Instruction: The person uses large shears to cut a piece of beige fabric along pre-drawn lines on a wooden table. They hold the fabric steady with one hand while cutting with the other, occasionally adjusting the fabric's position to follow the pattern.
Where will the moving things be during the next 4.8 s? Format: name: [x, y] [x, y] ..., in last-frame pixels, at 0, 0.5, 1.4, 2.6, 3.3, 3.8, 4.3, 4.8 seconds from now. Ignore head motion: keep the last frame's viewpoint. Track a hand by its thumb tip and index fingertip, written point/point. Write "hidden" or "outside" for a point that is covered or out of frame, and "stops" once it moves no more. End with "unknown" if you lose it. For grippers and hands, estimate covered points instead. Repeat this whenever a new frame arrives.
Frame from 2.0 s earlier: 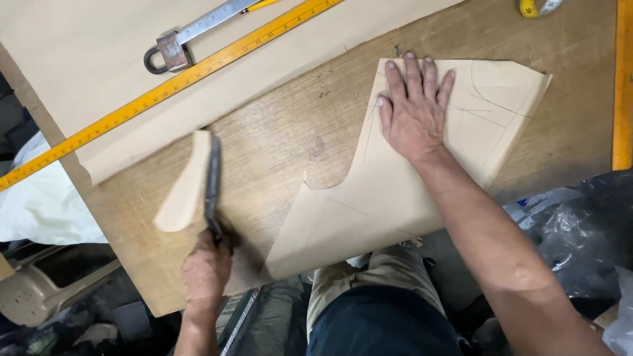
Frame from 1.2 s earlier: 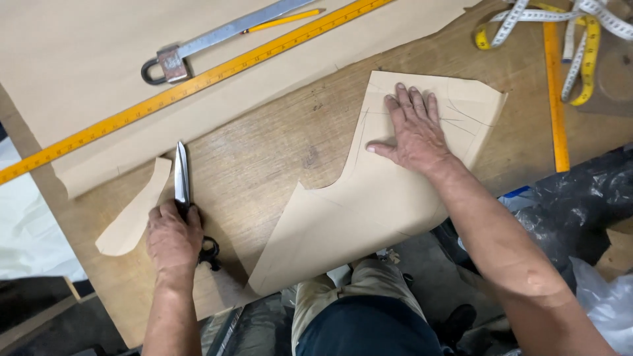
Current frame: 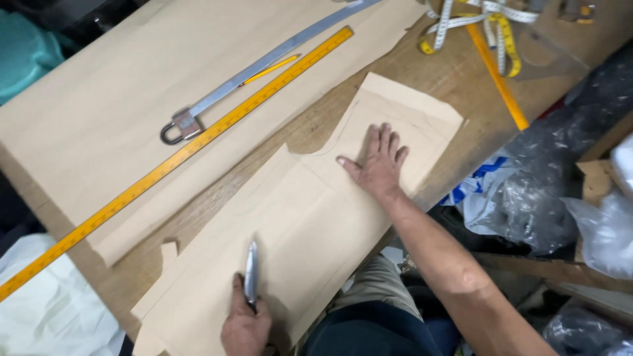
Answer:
large metal shears with black handles: [251, 292] [266, 288] [342, 180] [353, 232] [285, 253] [285, 253] [269, 282] [260, 320]
large beige pattern piece with drawn lines: [302, 222] [304, 218] [427, 161] [424, 172] [323, 196] [263, 209] stops
long curved beige scrap: [167, 259] [167, 259] [167, 259] [167, 259] [153, 313] hidden hidden hidden
left hand: [259, 300]/[234, 274] [271, 303]/[244, 273] [360, 185]/[336, 164] [364, 237]/[332, 229] [197, 296]/[169, 285] [281, 309]/[273, 318] [277, 329]/[272, 329] outside
right hand: [338, 157]/[376, 124] [334, 184]/[360, 148] [455, 214]/[453, 187] [389, 141]/[384, 125] [342, 219]/[344, 185] [288, 236]/[290, 207] [291, 235]/[289, 210] [277, 270]/[273, 226]

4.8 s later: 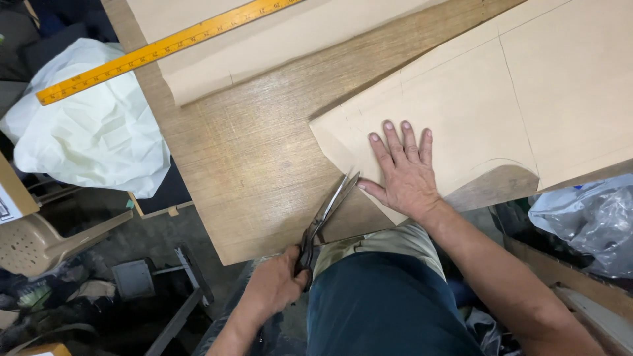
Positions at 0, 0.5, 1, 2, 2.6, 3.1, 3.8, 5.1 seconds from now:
large metal shears with black handles: [318, 223] [313, 221] [316, 220] [328, 218] [335, 219] [341, 220] [353, 215] [369, 210]
left hand: [306, 273]/[298, 267] [295, 268]/[293, 270] [298, 271]/[294, 273] [318, 271]/[316, 270] [330, 271]/[330, 265] [342, 272]/[341, 274] [359, 268]/[360, 266] [385, 257]/[389, 256]
right hand: [356, 183]/[373, 134] [355, 184]/[373, 133] [358, 182]/[373, 134] [371, 159]/[377, 120] [371, 164]/[378, 126] [377, 160]/[387, 122] [379, 163]/[388, 124] [378, 164]/[389, 127]

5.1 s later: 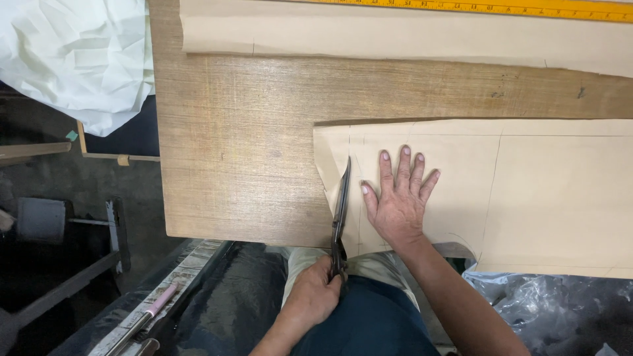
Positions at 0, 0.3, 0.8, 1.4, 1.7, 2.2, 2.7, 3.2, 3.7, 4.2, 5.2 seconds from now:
large metal shears with black handles: [338, 224] [341, 220] [345, 214] [347, 204] [348, 199] [350, 206] [287, 203] [276, 149] [303, 146] stops
small beige corner scrap: hidden hidden hidden hidden hidden [337, 165] [244, 161] stops
left hand: [339, 275]/[343, 275] [344, 270]/[349, 270] [348, 264]/[346, 270] [356, 251]/[361, 247] [356, 247]/[363, 240] [357, 258]/[367, 252] [296, 255]/[297, 247] [227, 175]/[219, 161] [259, 165]/[252, 161] [256, 165]/[248, 160] [262, 166]/[253, 164]
right hand: [362, 184]/[385, 153] [362, 184]/[385, 153] [363, 184]/[384, 153] [363, 184]/[384, 153] [362, 185]/[384, 153] [366, 189]/[388, 153] [373, 192]/[392, 155] [381, 194]/[433, 171] [377, 189]/[433, 170] stops

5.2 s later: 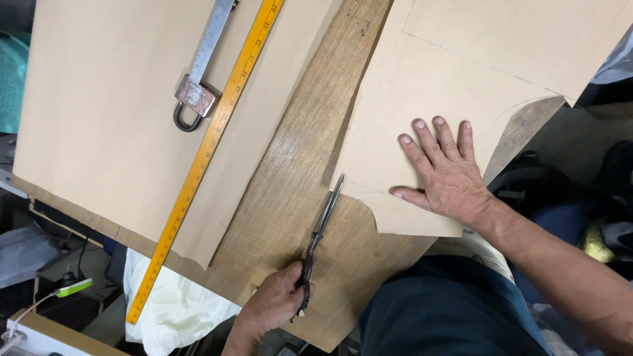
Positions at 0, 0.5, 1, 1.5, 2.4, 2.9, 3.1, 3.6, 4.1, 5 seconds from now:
large metal shears with black handles: [316, 236] [316, 237] [313, 237] [315, 237] [321, 229] [325, 219] [326, 218] [331, 206] [337, 197] [346, 177]
left hand: [311, 284]/[307, 286] [313, 285]/[313, 281] [303, 288]/[295, 290] [308, 287]/[301, 287] [318, 278]/[309, 282] [324, 268]/[323, 266] [323, 267]/[323, 265] [327, 255]/[331, 243] [334, 243]/[337, 233] [340, 221]/[343, 214]
right hand: [390, 195]/[404, 136] [390, 195]/[402, 137] [391, 195]/[402, 137] [391, 195]/[403, 137] [392, 194]/[405, 135] [392, 193]/[407, 135] [392, 192]/[408, 134] [394, 193]/[410, 133] [395, 192]/[411, 129] [395, 190]/[414, 126]

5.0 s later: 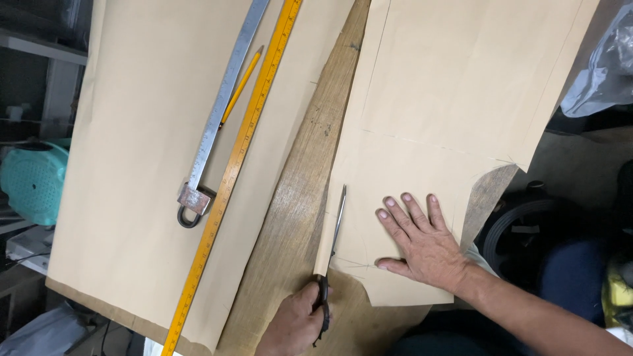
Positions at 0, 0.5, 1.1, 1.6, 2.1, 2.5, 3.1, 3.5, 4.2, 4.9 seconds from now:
large metal shears with black handles: [329, 257] [332, 246] [336, 228] [339, 214] [339, 203] [301, 265] [279, 264] [276, 266] [286, 262] [291, 262]
large beige pattern piece with drawn lines: [447, 133] [447, 133] [447, 133] [447, 133] [447, 133] [431, 141] [437, 160] [442, 157] stops
left hand: [326, 304]/[331, 293] [330, 291]/[334, 282] [336, 274]/[343, 268] [337, 263]/[342, 254] [338, 252]/[340, 242] [301, 327]/[292, 316] [266, 319]/[258, 315] [262, 317]/[253, 317] [273, 312]/[269, 308] [282, 310]/[290, 306]
right hand: [375, 267]/[379, 211] [374, 267]/[378, 209] [374, 265]/[379, 209] [374, 264]/[380, 207] [375, 264]/[380, 207] [352, 272]/[359, 219] [346, 234]/[351, 183] [328, 206]/[308, 180] [322, 214]/[306, 177] [321, 214]/[310, 171]

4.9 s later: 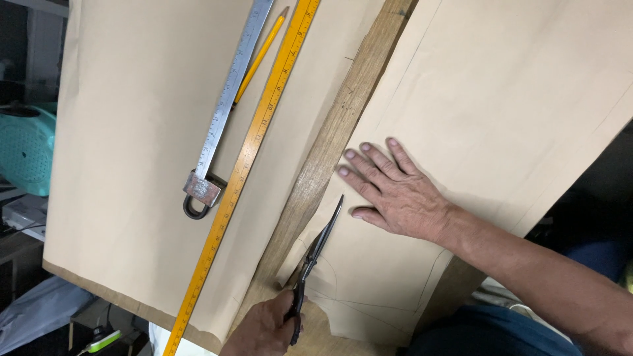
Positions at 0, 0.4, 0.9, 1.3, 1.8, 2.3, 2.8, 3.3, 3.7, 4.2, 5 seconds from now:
large metal shears with black handles: [309, 262] [314, 255] [320, 248] [322, 242] [326, 234] [336, 222] [346, 206] [357, 191] [359, 184] [370, 165] [390, 125]
left hand: [300, 315]/[307, 309] [302, 308]/[301, 306] [310, 303]/[306, 300] [311, 295]/[317, 279] [314, 288]/[309, 290] [329, 274]/[332, 267] [337, 258]/[344, 247] [350, 240]/[355, 232] [348, 236]/[357, 232] [360, 215]/[368, 214] [388, 177]/[387, 177]
right hand: [347, 215]/[338, 168] [356, 215]/[366, 148] [357, 214]/[366, 148] [369, 199]/[391, 128] [368, 197]/[392, 126] [369, 198]/[392, 124] [368, 197]/[399, 120] [370, 195]/[399, 119] [421, 126]/[466, 36] [421, 132]/[468, 42] [421, 130]/[472, 38]

